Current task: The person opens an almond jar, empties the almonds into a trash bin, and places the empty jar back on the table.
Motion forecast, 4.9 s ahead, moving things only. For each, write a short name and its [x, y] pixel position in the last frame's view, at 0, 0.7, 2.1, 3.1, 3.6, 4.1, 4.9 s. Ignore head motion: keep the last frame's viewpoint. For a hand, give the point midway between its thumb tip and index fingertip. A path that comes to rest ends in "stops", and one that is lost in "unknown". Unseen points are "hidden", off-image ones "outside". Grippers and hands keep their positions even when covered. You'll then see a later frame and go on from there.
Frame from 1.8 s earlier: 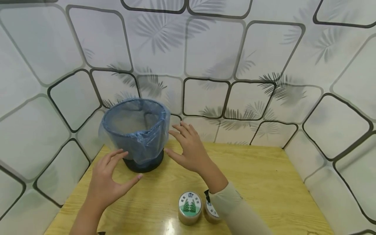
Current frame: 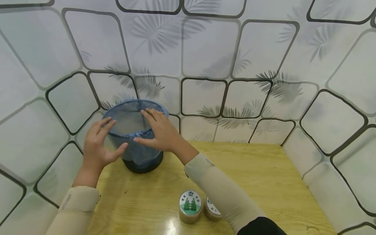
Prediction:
mesh trash bin with blue liner: [137, 135] [137, 135] [137, 134] [148, 135] [154, 137] [170, 139] [196, 139]
left hand: [122, 131] [126, 129] [126, 129] [137, 130] [144, 131] [162, 132] [192, 133]
right hand: [139, 124] [137, 127] [141, 127] [152, 128] [159, 130] [175, 132] [202, 133]

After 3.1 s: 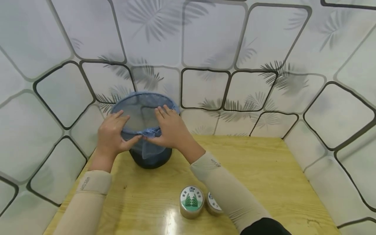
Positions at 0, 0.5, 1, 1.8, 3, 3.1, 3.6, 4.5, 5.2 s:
mesh trash bin with blue liner: [146, 131] [153, 132] [169, 134] [197, 134] [203, 134] stops
left hand: [135, 126] [143, 127] [161, 128] [194, 128] [199, 130] [199, 129] [198, 140] [212, 169] [225, 191]
right hand: [151, 123] [158, 126] [175, 127] [204, 129] [214, 132] [217, 133] [227, 155] [230, 195] [226, 200]

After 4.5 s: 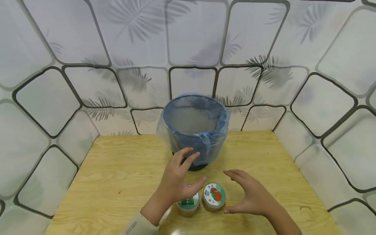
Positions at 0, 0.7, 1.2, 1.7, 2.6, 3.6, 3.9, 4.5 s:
clear almond jar: [214, 200] [214, 200] [215, 200] [216, 200] [216, 200] [217, 194] [218, 192] [219, 190]
jar lid with red tomato label: [214, 195] [214, 195] [216, 195] [216, 195] [216, 196] [216, 188] [215, 187] [214, 186]
left hand: [203, 166] [217, 186] [221, 195] [220, 198] [220, 198] [220, 188] [219, 187] [218, 186]
right hand: [223, 189] [220, 195] [216, 197] [215, 198] [214, 199] [216, 190] stops

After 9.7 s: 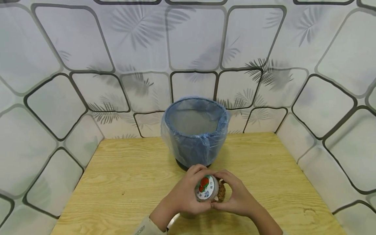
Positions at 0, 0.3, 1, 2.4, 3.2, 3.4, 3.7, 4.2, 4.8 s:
jar lid with red tomato label: [206, 187] [206, 186] [202, 185] [187, 183] [173, 176] [171, 177] [170, 181] [170, 185] [170, 188]
left hand: [215, 187] [214, 186] [210, 184] [194, 181] [179, 175] [177, 175] [174, 178] [175, 185] [174, 186]

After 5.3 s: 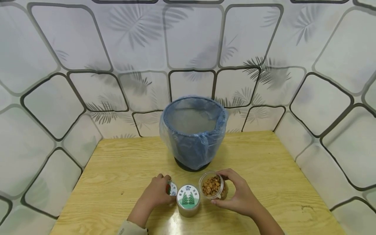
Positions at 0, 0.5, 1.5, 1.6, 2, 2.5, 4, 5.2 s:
left hand: [174, 188] [174, 184] [167, 157] [166, 155] [164, 149] [164, 142] [178, 130] [188, 121]

